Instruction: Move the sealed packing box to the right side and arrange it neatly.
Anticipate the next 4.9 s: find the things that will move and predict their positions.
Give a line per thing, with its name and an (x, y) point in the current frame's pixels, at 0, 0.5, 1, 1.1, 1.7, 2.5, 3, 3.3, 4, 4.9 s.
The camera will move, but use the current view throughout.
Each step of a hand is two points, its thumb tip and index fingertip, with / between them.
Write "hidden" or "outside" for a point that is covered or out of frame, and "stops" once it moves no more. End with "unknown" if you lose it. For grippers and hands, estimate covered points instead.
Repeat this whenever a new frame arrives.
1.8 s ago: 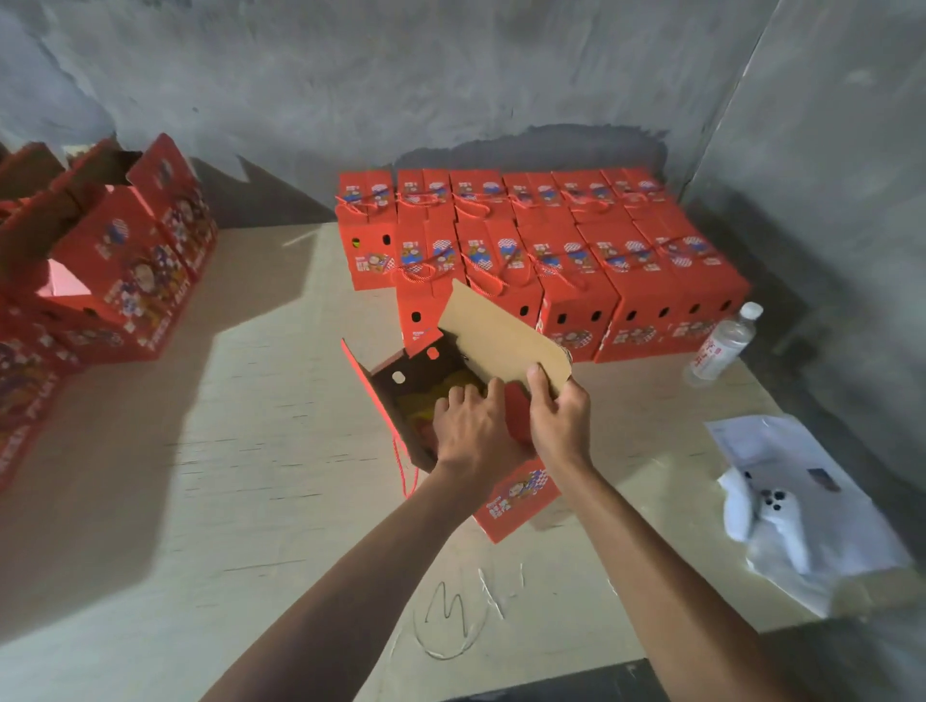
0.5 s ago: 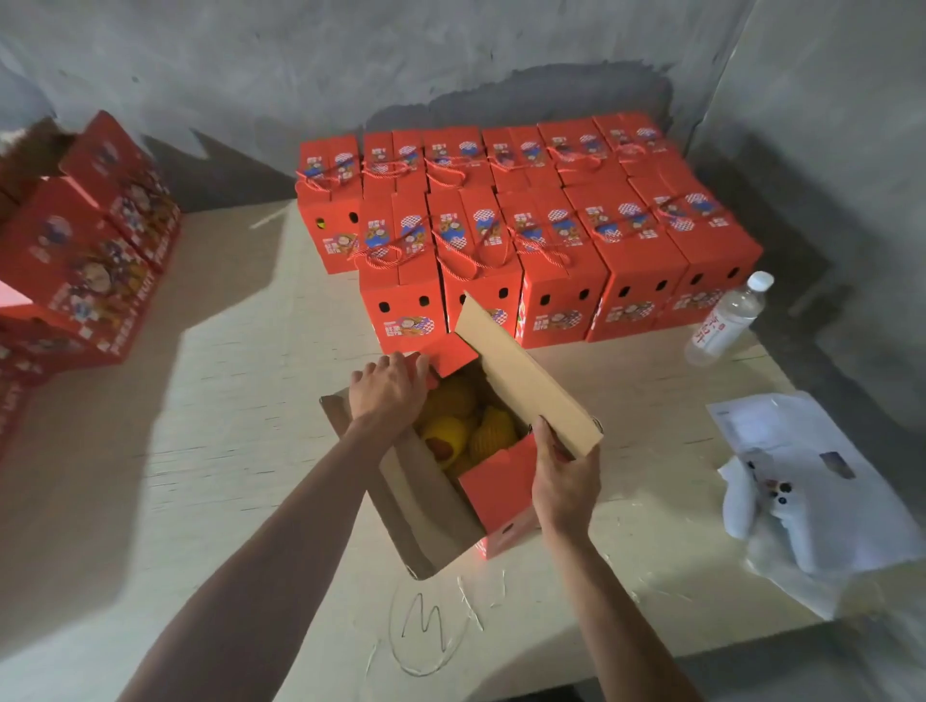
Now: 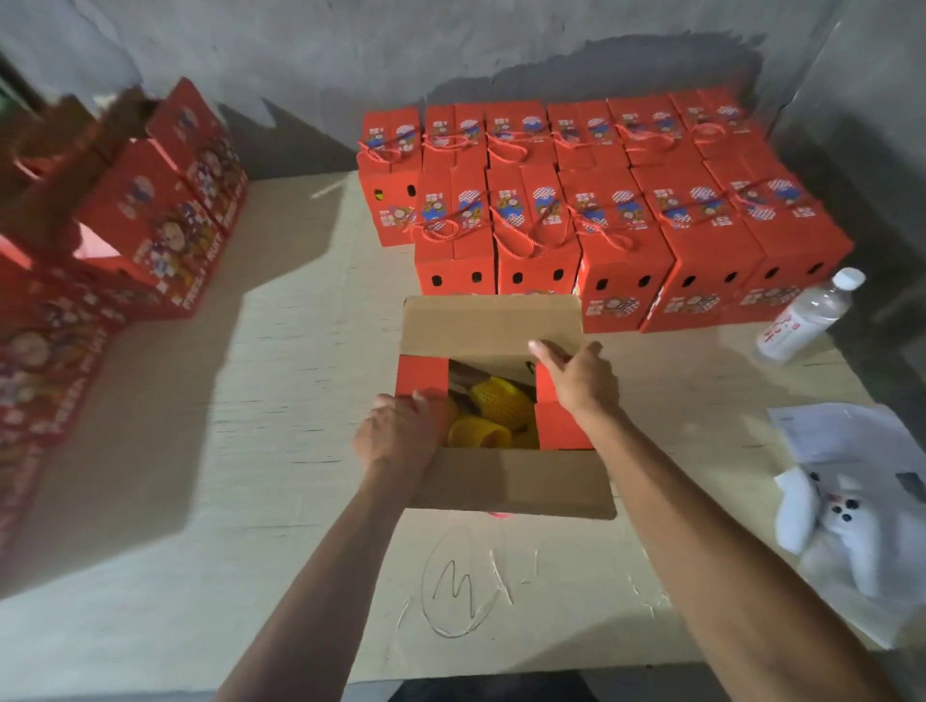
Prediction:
left hand: (416, 390)/(387, 412) (439, 411)/(424, 382) (363, 392)/(368, 366) (359, 404)/(359, 392) (393, 382)/(384, 394) (414, 376)/(365, 346) (461, 408)/(451, 375) (453, 400)/(444, 359) (452, 403)/(446, 364) (405, 426)/(420, 418)
right hand: (535, 341)/(584, 356) (510, 418)/(577, 358) (599, 379)/(602, 365) (613, 387)/(622, 364) (562, 374)/(581, 380) (547, 379)/(574, 352) (536, 413)/(556, 359) (534, 405)/(549, 363) (552, 398)/(536, 375) (559, 410)/(547, 392)

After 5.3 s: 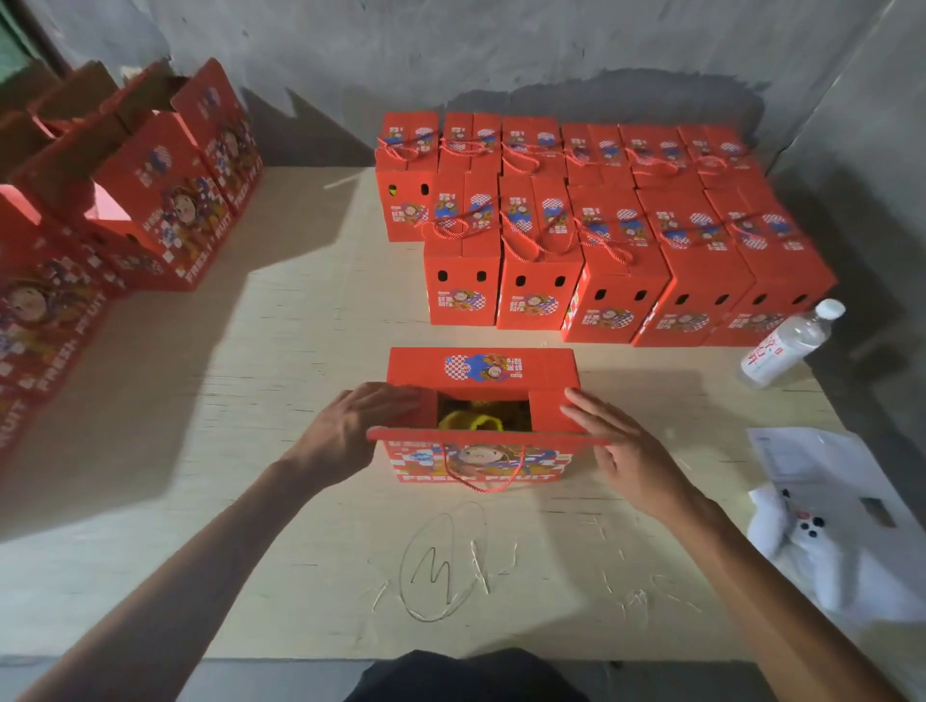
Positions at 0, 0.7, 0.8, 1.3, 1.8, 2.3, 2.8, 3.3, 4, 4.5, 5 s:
red cardboard fruit gift box: (482, 417) (485, 416) (486, 415) (487, 416) (486, 416) (483, 416) (483, 416) (481, 423) (456, 437) (448, 442) (425, 437)
left hand: (393, 423)/(415, 398) (446, 394)/(444, 379) (452, 391)/(450, 383) (454, 390)/(452, 384) (481, 388)/(481, 376) (440, 374)/(415, 397) (430, 376)/(416, 393) (441, 404)/(439, 422) (428, 402)/(410, 433) (394, 323)/(392, 369) (333, 305)/(358, 348)
right hand: (599, 445)/(568, 403) (539, 386)/(547, 377) (533, 380)/(542, 379) (536, 377)/(543, 390) (527, 385)/(531, 372) (554, 378)/(579, 351) (556, 377)/(577, 352) (546, 396)/(571, 383) (476, 413)/(484, 433) (391, 363)/(383, 379) (341, 315)/(350, 350)

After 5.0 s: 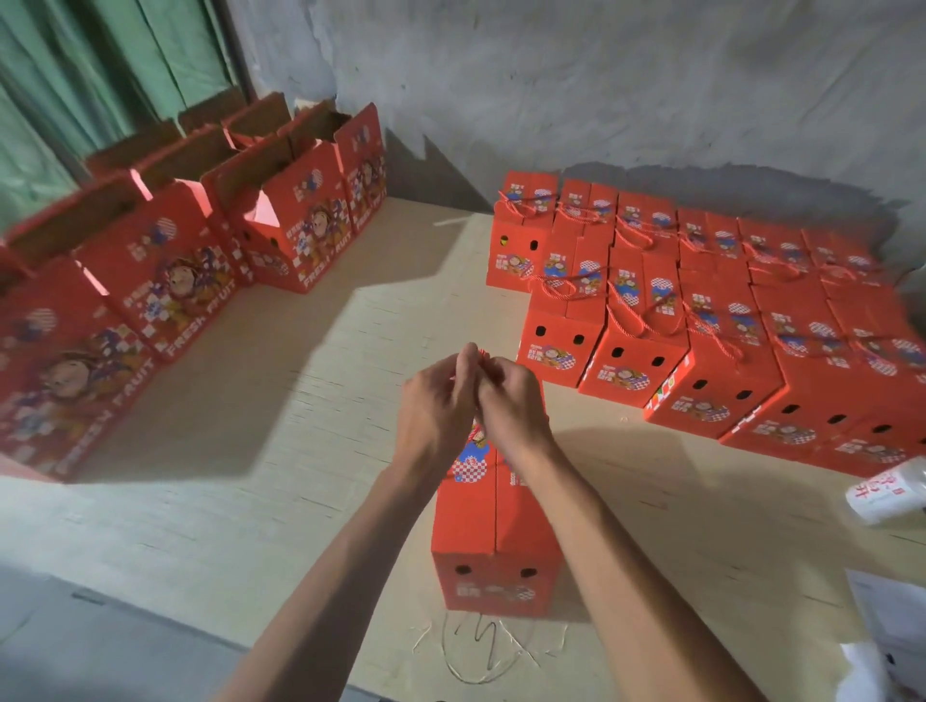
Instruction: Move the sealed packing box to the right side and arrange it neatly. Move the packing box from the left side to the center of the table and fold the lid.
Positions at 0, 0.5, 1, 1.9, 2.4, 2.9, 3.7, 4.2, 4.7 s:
red cardboard fruit gift box: (495, 485) (455, 395) (486, 306) (499, 296) (497, 287) stops
red cardboard fruit gift box: (287, 217) (287, 217) (287, 217) (287, 217) (287, 217) (287, 217) (287, 217) (288, 210) (309, 221)
left hand: (469, 349)/(481, 393) (452, 332)/(451, 325) (492, 272)/(464, 243) (508, 230)/(523, 219) (466, 351)/(473, 346) (413, 394)/(422, 391) (228, 240)/(237, 239) (227, 174)/(229, 175) (237, 173)/(239, 170)
right hand: (470, 358)/(473, 393) (454, 275)/(466, 273) (480, 191)/(487, 194) (516, 203)/(516, 205) (514, 344)/(518, 336) (446, 373)/(451, 364) (229, 235)/(252, 243) (238, 178)/(272, 177) (282, 190)/(290, 206)

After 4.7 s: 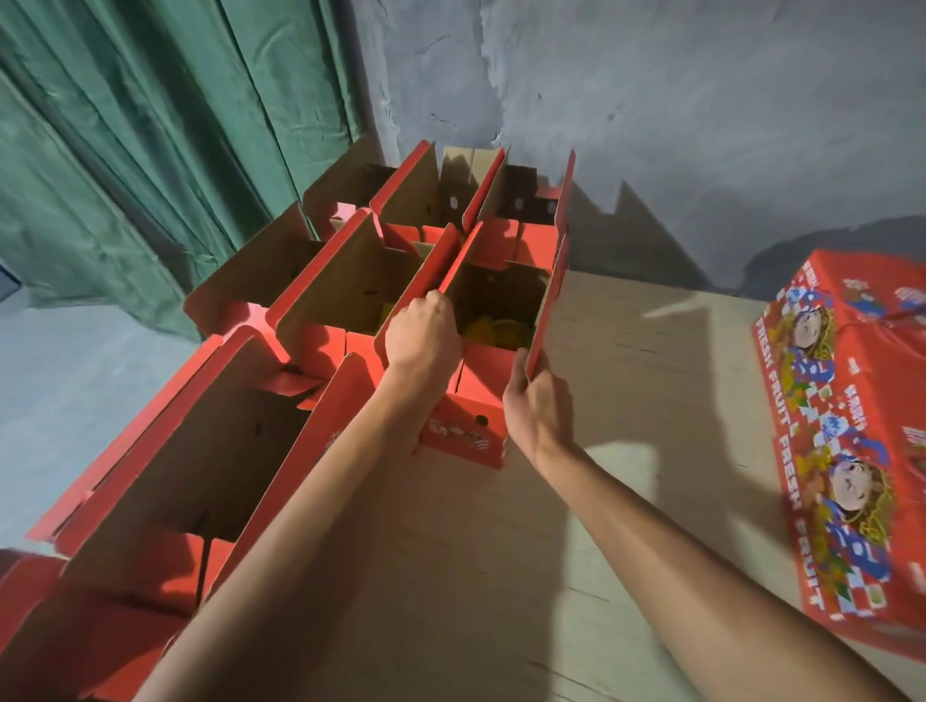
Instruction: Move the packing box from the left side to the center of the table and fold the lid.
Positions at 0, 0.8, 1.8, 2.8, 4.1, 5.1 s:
red cardboard fruit gift box: (489, 340) (707, 551) outside outside outside outside
left hand: (435, 320)/(432, 309) (769, 574)/(813, 536) unknown
right hand: (518, 349)/(515, 364) outside unknown

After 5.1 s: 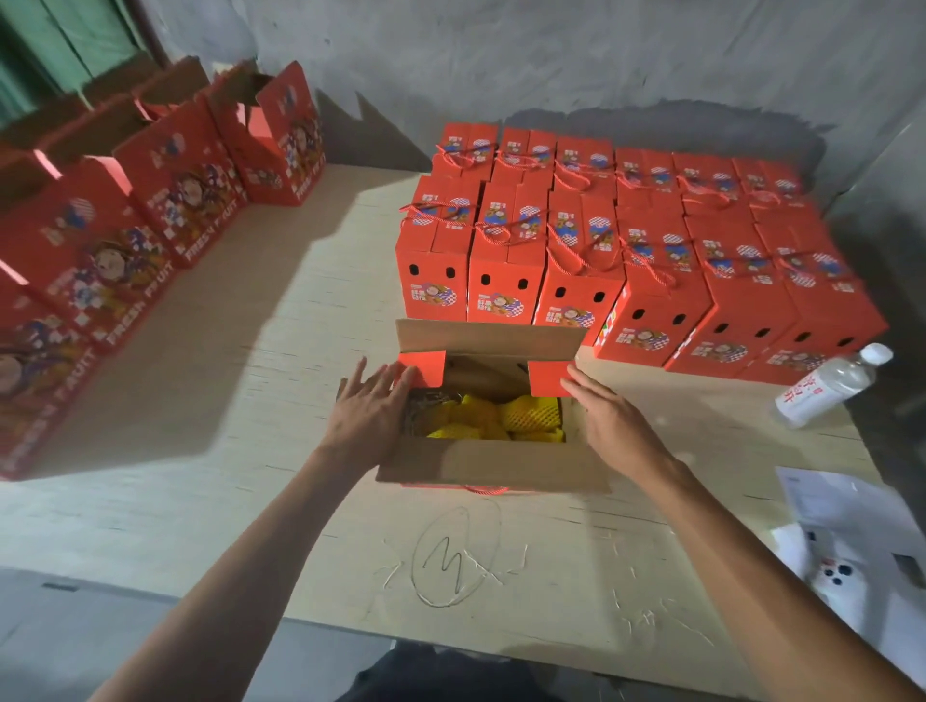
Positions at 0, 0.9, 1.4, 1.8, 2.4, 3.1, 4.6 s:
left hand: (400, 407)/(408, 359) (424, 382)/(422, 371) (428, 362)/(397, 321) (457, 398)/(434, 369) (466, 390)/(443, 366) (467, 387)/(442, 367) (414, 397)/(426, 391)
right hand: (595, 411)/(566, 376) (567, 394)/(567, 392) (549, 381)/(600, 347) (529, 387)/(559, 389) (530, 401)/(564, 381) (618, 339)/(599, 359) (549, 399)/(543, 371)

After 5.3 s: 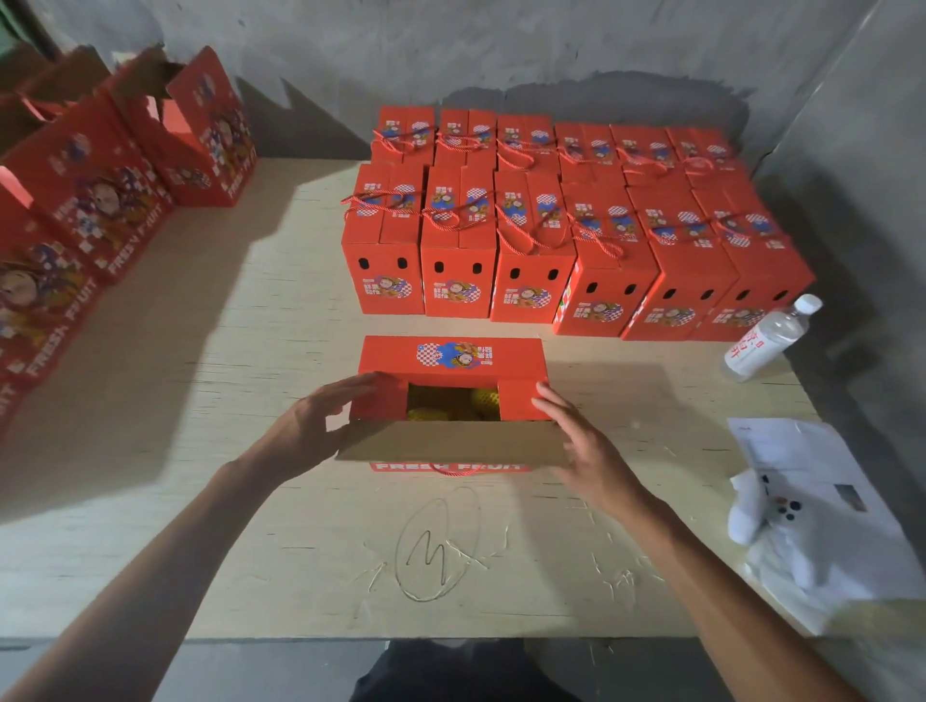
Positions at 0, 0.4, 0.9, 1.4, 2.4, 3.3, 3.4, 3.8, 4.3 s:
red cardboard fruit gift box: (453, 405) (451, 404) (453, 404) (451, 408) (453, 403) (450, 406) (443, 414) (388, 417) (375, 413)
left hand: (362, 431)/(373, 387) (383, 370)/(366, 344) (430, 370)/(428, 366) (429, 380)/(427, 379) (437, 363)/(424, 351) (445, 366)/(395, 324) (436, 365)/(402, 323) (357, 310)/(324, 298) (352, 356)/(336, 397)
right hand: (536, 452)/(533, 400) (530, 393)/(554, 363) (494, 367)/(500, 371) (498, 370)/(504, 380) (491, 368)/(514, 347) (498, 348)/(540, 354) (496, 352)/(533, 380) (438, 414)/(432, 460) (425, 357)/(412, 366)

